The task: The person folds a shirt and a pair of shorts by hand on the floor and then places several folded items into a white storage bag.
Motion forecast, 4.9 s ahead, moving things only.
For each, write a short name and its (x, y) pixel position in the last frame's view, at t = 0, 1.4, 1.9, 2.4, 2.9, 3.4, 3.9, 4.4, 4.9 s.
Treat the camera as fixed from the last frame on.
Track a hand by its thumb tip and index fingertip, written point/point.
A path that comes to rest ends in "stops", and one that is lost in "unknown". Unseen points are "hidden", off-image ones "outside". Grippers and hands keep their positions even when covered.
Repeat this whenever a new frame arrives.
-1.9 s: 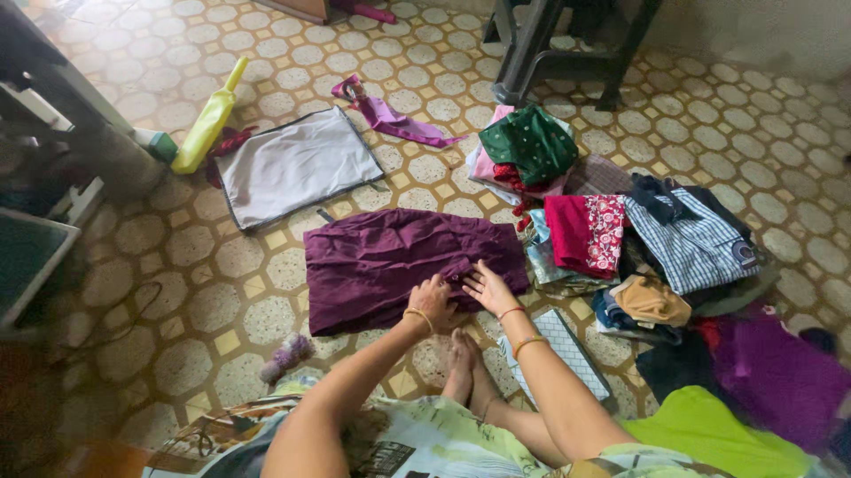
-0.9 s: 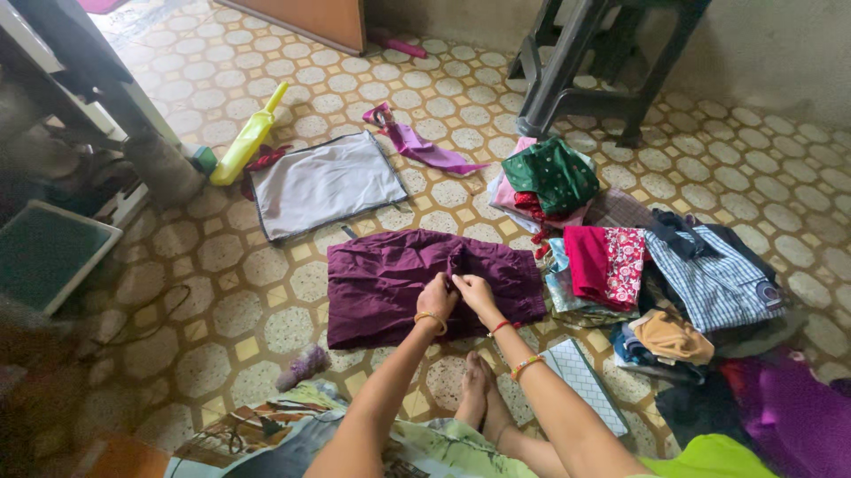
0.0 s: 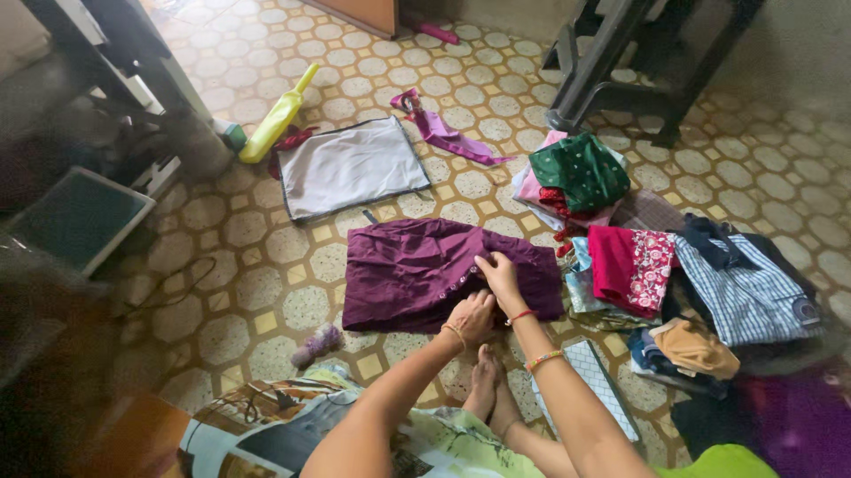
left hand: (493, 320)/(491, 298) (429, 323)/(425, 323) (458, 329)/(456, 325) (420, 305)/(393, 278) (432, 281)/(420, 256) (402, 281)/(366, 259) (398, 264)/(390, 248) (410, 240)/(409, 243) (404, 241)/(405, 240)
right hand: (476, 257)/(478, 261) (488, 295)/(500, 298) (491, 298)/(491, 302) (495, 302)/(507, 310) (419, 279)/(428, 258) (459, 274)/(475, 251) (416, 313)/(418, 310) stops

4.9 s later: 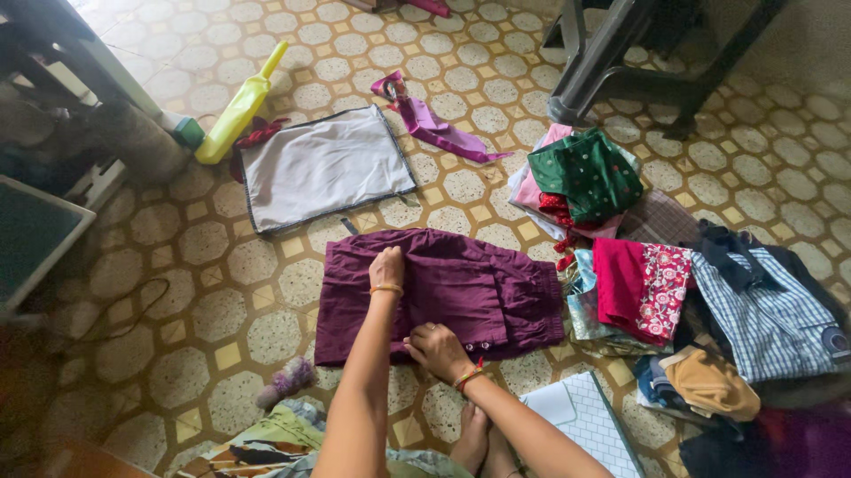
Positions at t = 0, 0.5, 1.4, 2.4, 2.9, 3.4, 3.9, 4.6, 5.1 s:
dark purple shorts: (436, 296) (436, 298) (439, 299) (436, 306) (434, 303) (436, 308) (437, 315) stops
left hand: (397, 253)/(398, 252) (401, 281)/(384, 257) (429, 233)/(428, 210) (425, 297)/(428, 271) (352, 257)/(358, 242) (346, 252)/(356, 240) (348, 276)/(350, 276) (451, 287)/(431, 253) (380, 288)/(347, 264)
right hand: (406, 347)/(412, 346) (435, 310)/(445, 279) (440, 311)/(451, 280) (470, 282)/(469, 264) (498, 271)/(492, 261) (514, 273)/(505, 259) (533, 292)/(520, 278) (527, 300)/(513, 282) (524, 301)/(513, 282)

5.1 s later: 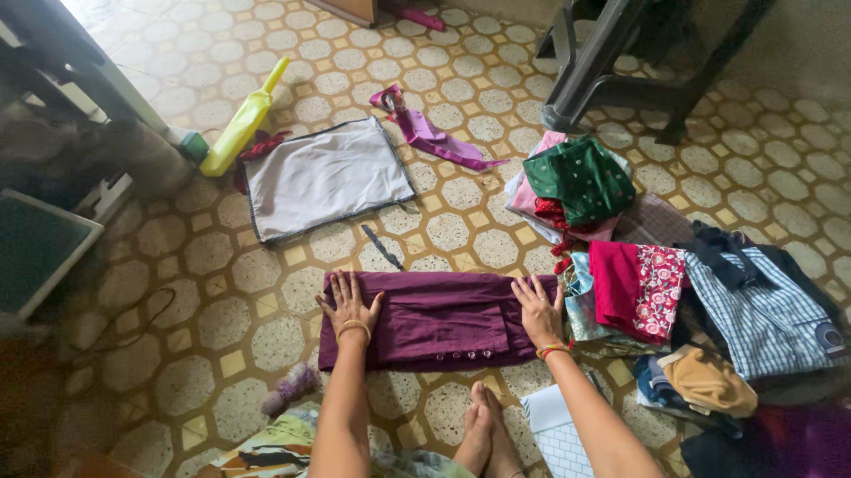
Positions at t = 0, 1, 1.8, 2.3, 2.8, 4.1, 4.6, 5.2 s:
dark purple shorts: (436, 321) (436, 321) (436, 321) (436, 321) (445, 320) (476, 310) (455, 327) (438, 328)
left hand: (382, 293)/(349, 271) (387, 294)/(353, 270) (385, 293)/(353, 269) (387, 292)/(354, 270) (386, 293)/(354, 268) (512, 315)/(490, 283) (446, 270)/(475, 277) (408, 291)/(399, 278)
right hand: (525, 303)/(513, 284) (489, 290)/(519, 266) (446, 292)/(470, 266) (531, 283)/(566, 267) (543, 286)/(564, 288) (584, 273)/(588, 265) (496, 274)/(511, 256) (423, 306)/(422, 293)

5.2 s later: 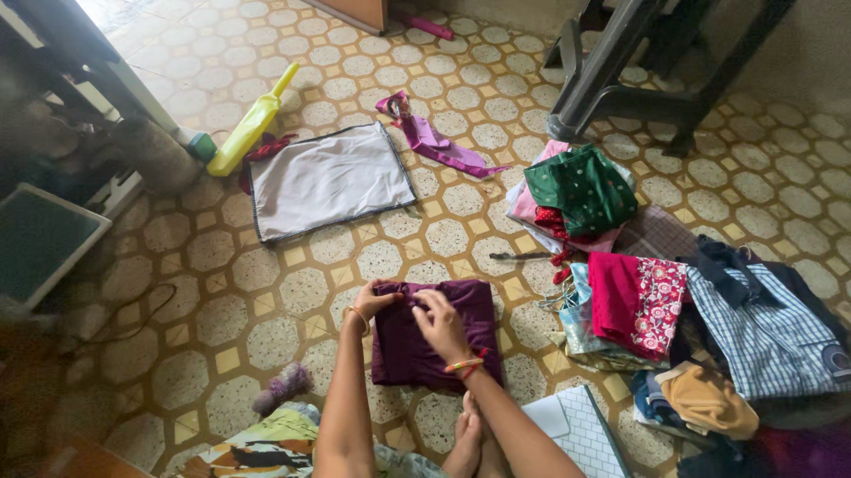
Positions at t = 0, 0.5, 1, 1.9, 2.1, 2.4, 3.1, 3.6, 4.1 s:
dark purple shorts: (433, 333) (432, 332) (441, 331) (438, 327) (439, 327) (437, 327) (439, 328) (446, 316) (429, 267)
left hand: (404, 294)/(396, 281) (392, 278)/(371, 274) (411, 320)/(378, 336) (392, 344)/(369, 333) (396, 346)/(373, 336) (425, 323)/(408, 297) (402, 320)/(367, 317) (419, 298)/(420, 308) (457, 300)/(477, 263)
right hand: (417, 310)/(416, 296) (436, 322)/(452, 286) (471, 311)/(481, 287) (490, 341)/(504, 340) (491, 343)/(501, 343) (476, 325)/(491, 307) (507, 312)/(531, 306) (559, 323)/(552, 320) (564, 327)/(555, 323)

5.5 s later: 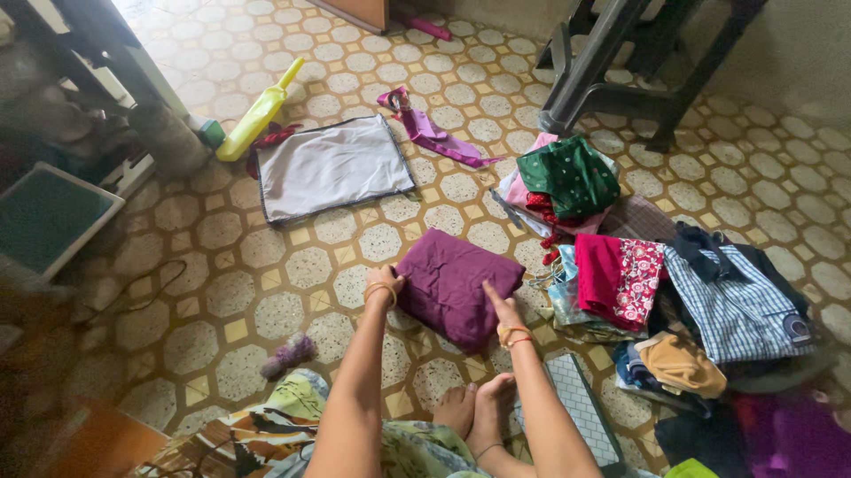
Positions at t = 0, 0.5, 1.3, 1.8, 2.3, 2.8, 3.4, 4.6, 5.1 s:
dark purple shorts: (456, 285) (536, 246) (493, 294) (455, 294) stops
left hand: (402, 273)/(390, 269) (505, 360)/(512, 331) (477, 267)/(483, 228) (424, 287)/(395, 283) (410, 342)/(402, 339) (399, 339)/(395, 334) (419, 337)/(402, 332) (417, 335)/(401, 336) (440, 302)/(420, 276)
right hand: (483, 279)/(486, 296) (549, 230)/(580, 222) (506, 279)/(504, 254) (507, 280)/(509, 284) (491, 330)/(508, 343) (503, 341)/(514, 343) (503, 339)/(512, 339) (511, 337)/(514, 342) (485, 292)/(497, 284)

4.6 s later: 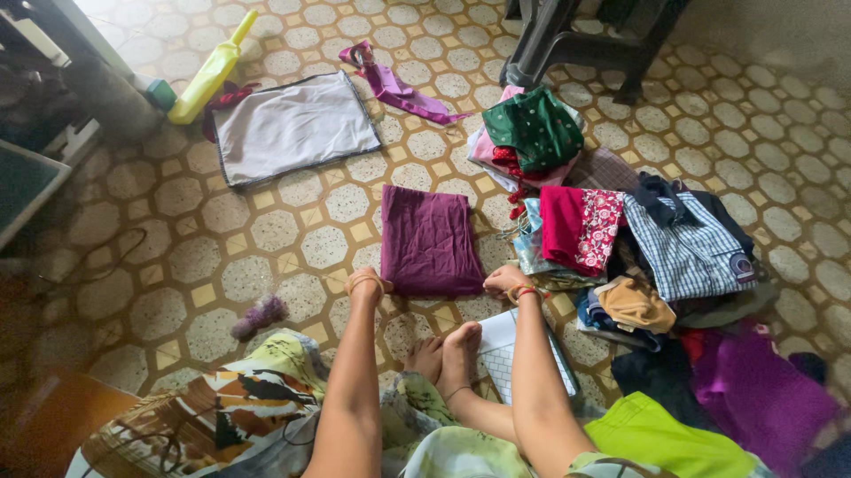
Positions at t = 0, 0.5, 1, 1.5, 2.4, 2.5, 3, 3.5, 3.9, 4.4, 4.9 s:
dark purple shorts: (429, 242) (427, 240) (421, 236) (421, 236) (414, 252) (426, 245) (426, 245) (426, 245) (426, 245) (426, 245) (433, 248)
small purple yarn bundle: (258, 316) (258, 316) (258, 316) (258, 316) (258, 316) (258, 316) (295, 263) (335, 206) (365, 205) (260, 253) (260, 253)
left hand: (390, 287)/(374, 289) (411, 254)/(391, 229) (413, 234)/(386, 213) (412, 218)/(391, 196) (408, 227)/(389, 210) (390, 226)/(380, 215) (295, 293)/(262, 280) (330, 191)/(337, 190) (360, 195)/(369, 193) (388, 254)/(374, 255) (406, 272)/(381, 260)
right hand: (480, 284)/(484, 289) (455, 242)/(467, 234) (470, 232)/(494, 217) (429, 226)/(449, 205) (413, 245)/(428, 218) (413, 259)/(419, 226) (413, 276)/(421, 240) (414, 273)/(422, 239) (423, 276)/(432, 243) (435, 284)/(439, 256) (522, 349)/(513, 318)

